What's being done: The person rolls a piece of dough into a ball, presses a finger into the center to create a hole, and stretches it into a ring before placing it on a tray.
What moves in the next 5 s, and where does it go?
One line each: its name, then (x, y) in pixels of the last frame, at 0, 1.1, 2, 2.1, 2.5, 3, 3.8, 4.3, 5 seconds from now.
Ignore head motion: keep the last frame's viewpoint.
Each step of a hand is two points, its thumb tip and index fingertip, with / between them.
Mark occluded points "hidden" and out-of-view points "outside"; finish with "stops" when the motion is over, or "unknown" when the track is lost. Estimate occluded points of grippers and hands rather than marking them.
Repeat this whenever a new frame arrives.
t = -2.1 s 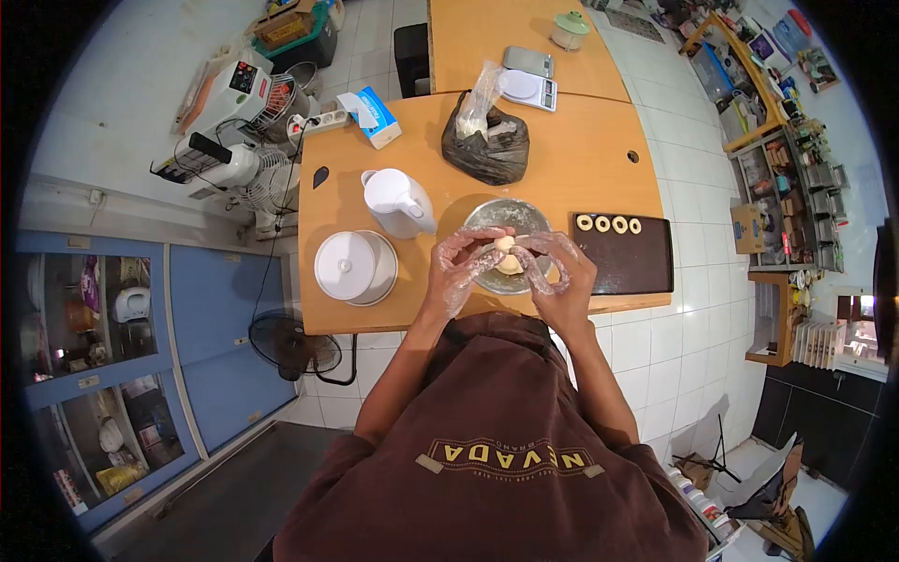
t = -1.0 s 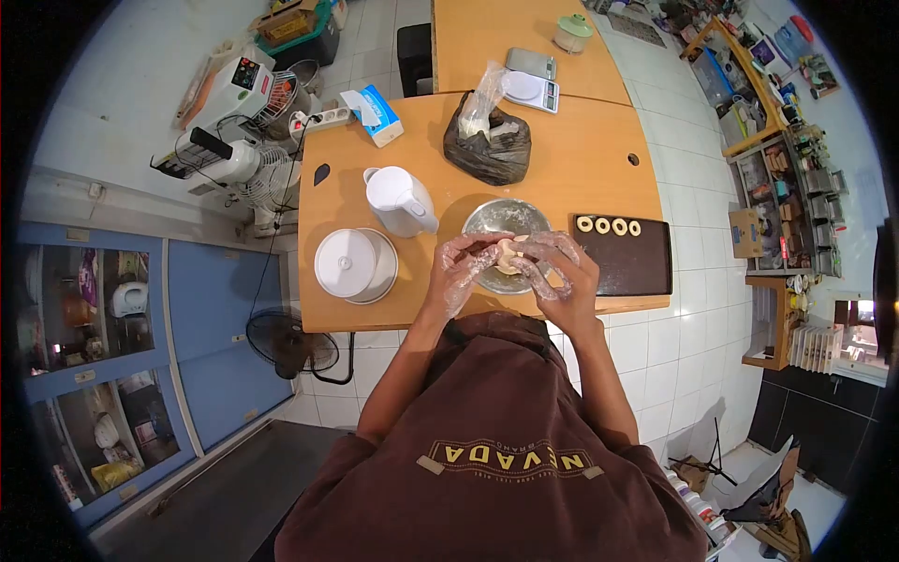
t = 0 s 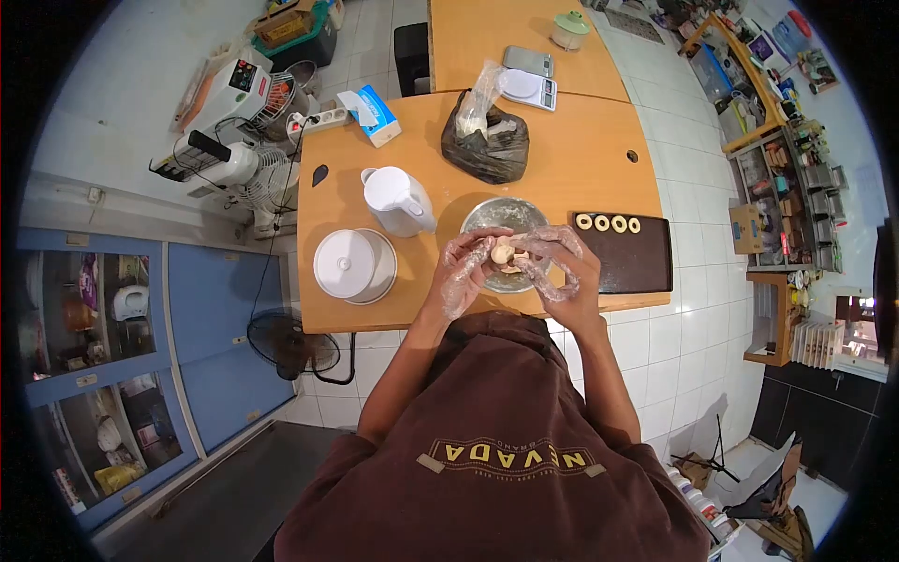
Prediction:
small piece of pale dough: (503, 251) (508, 242) (524, 239) (525, 240) (533, 238) (546, 231) (547, 253) (536, 239) (539, 234)
left hand: (488, 242)/(504, 232) (501, 253)/(504, 229) (508, 242)/(510, 226) (511, 241)/(513, 225) (512, 228)/(524, 221) (526, 221)/(533, 219) (529, 242)/(538, 236) (525, 243)/(523, 229) (530, 234)/(526, 220)
right hand: (525, 264)/(523, 242) (530, 258)/(532, 238) (547, 259)/(546, 237) (548, 256)/(546, 235) (560, 251)/(560, 227) (572, 239)/(570, 216) (571, 262)/(562, 227) (562, 248)/(561, 229) (561, 250)/(563, 226)

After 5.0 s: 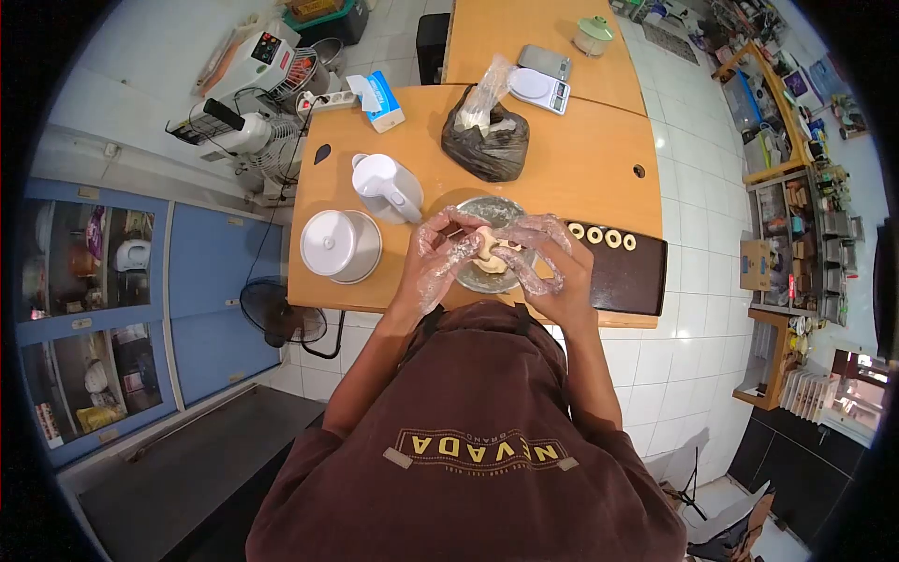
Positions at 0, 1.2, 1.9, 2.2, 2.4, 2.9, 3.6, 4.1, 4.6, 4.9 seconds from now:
small piece of pale dough: (485, 239) (511, 229) (508, 236) (511, 240) (511, 240) (511, 233) (504, 233) (514, 234) (518, 229) (494, 249)
left hand: (475, 238)/(475, 224) (505, 245)/(501, 219) (488, 230)/(506, 220) (494, 235)/(503, 222) (495, 235)/(502, 222) (502, 239)/(505, 217) (496, 246)/(497, 217) (504, 244)/(511, 220) (508, 238)/(506, 206) (457, 195)/(516, 184)
right hand: (506, 258)/(508, 233) (537, 240)/(541, 219) (536, 253)/(541, 225) (531, 256)/(537, 230) (534, 253)/(537, 229) (533, 252)/(536, 229) (521, 252)/(528, 228) (517, 247)/(530, 209) (523, 245)/(523, 217) (498, 264)/(499, 235)

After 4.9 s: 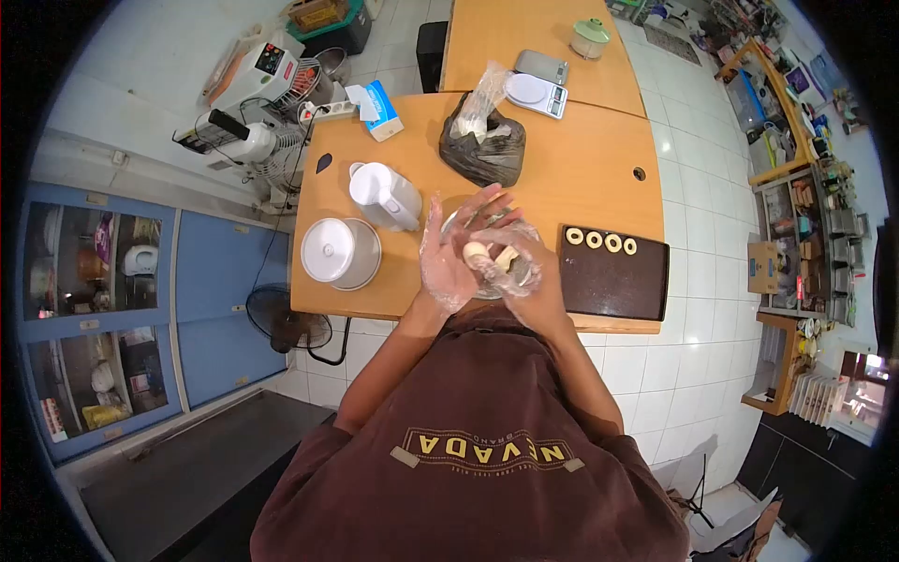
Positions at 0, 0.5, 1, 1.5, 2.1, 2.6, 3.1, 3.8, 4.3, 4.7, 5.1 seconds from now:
small piece of pale dough: (475, 253) (477, 260) (491, 282) (491, 287) (493, 283) (488, 278) (493, 282) (504, 285) (503, 288) (510, 288) (499, 283)
left hand: (436, 200)/(497, 188) (447, 203)/(505, 190) (458, 239)/(485, 184) (437, 259)/(474, 177) (422, 274)/(471, 164) unknown
right hand: (479, 268)/(479, 239) (504, 241)/(495, 196) (505, 261)/(483, 180) (547, 292)/(513, 175) (555, 264)/(530, 167) (524, 274)/(510, 173) (525, 299)/(515, 187) (516, 297)/(517, 192) (538, 293)/(526, 189) (508, 293)/(525, 186) (491, 278)/(520, 180)

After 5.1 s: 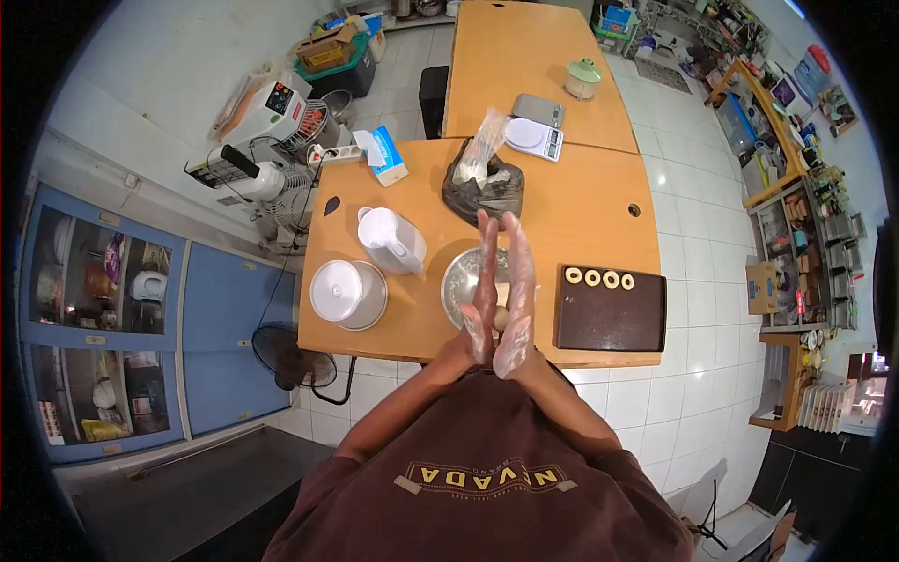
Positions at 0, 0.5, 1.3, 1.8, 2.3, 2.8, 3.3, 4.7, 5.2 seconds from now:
small piece of pale dough: (500, 319) (501, 317) (480, 314) (481, 314) (494, 324) (496, 327) (505, 317) (505, 328) (500, 334)
left hand: (451, 321)/(481, 223) (440, 314)/(475, 222) (413, 312)/(454, 230) (412, 306)/(456, 204) (443, 341)/(477, 208) (437, 346)/(483, 221) (433, 342)/(489, 218) (439, 339)/(494, 224) (431, 355)/(484, 226)
right hand: (493, 313)/(518, 226) (511, 308)/(513, 223) (482, 330)/(480, 245) (529, 349)/(503, 239) (554, 351)/(526, 230) (540, 342)/(527, 226) (562, 312)/(541, 211) unknown

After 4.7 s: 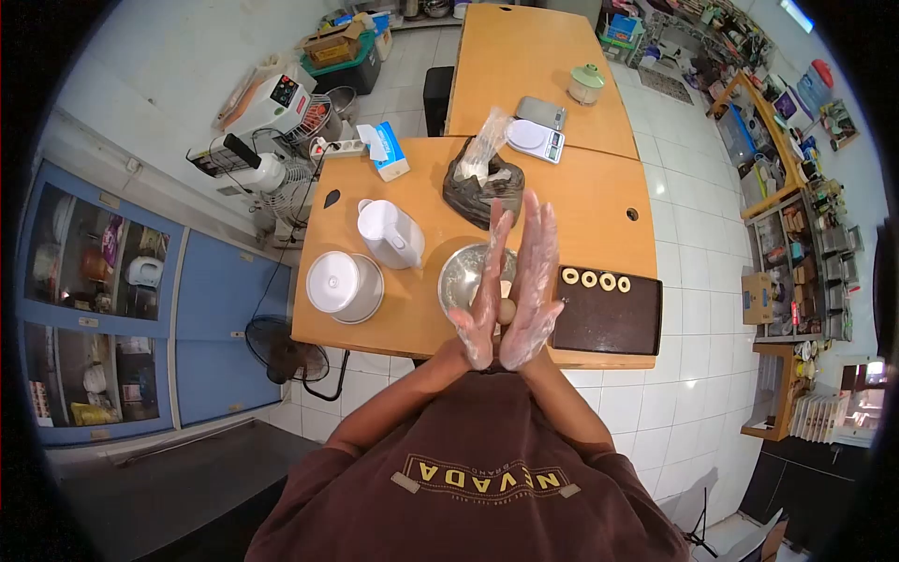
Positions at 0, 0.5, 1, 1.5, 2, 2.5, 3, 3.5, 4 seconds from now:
small piece of pale dough: (506, 311) (501, 315) (500, 307) (498, 302) (492, 305) (487, 303) (484, 297) stops
left hand: (440, 318)/(496, 210) (431, 333)/(487, 210) (433, 332)/(487, 215) (438, 318)/(486, 214) (431, 328)/(474, 217) (416, 320)/(472, 209) (409, 310)/(464, 196) (411, 310)/(466, 194) (439, 243)/(502, 222)

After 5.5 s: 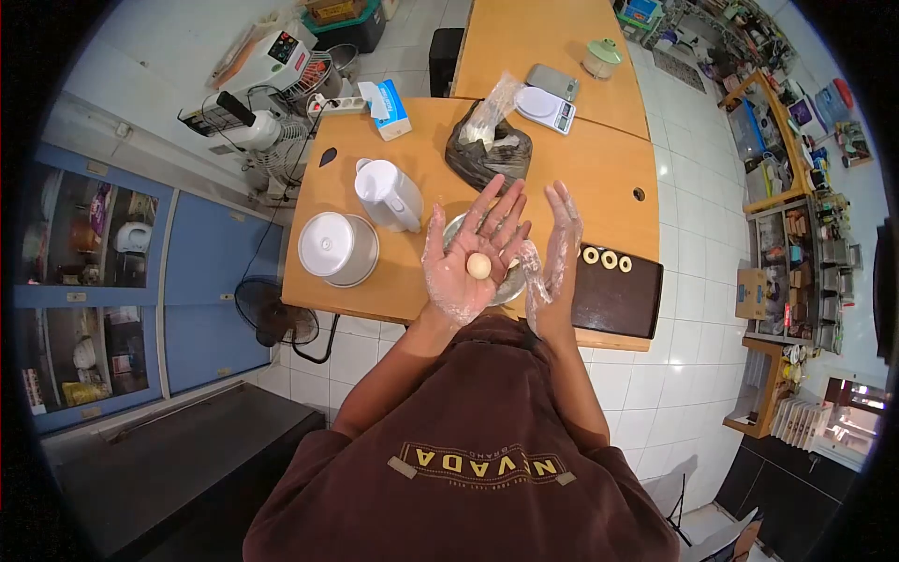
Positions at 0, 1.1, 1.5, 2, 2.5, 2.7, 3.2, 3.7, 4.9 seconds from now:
small piece of pale dough: (479, 266) (481, 265) (482, 264) (478, 266) (476, 271) (477, 272) (467, 255) (477, 251) (494, 249)
right hand: (519, 246)/(547, 194) (476, 269)/(515, 217) (477, 266)/(518, 214) (470, 270)/(510, 220) (471, 271)/(503, 222) (471, 271)/(496, 228) (464, 262)/(520, 212) (475, 257)/(519, 211) (501, 258)/(504, 240)

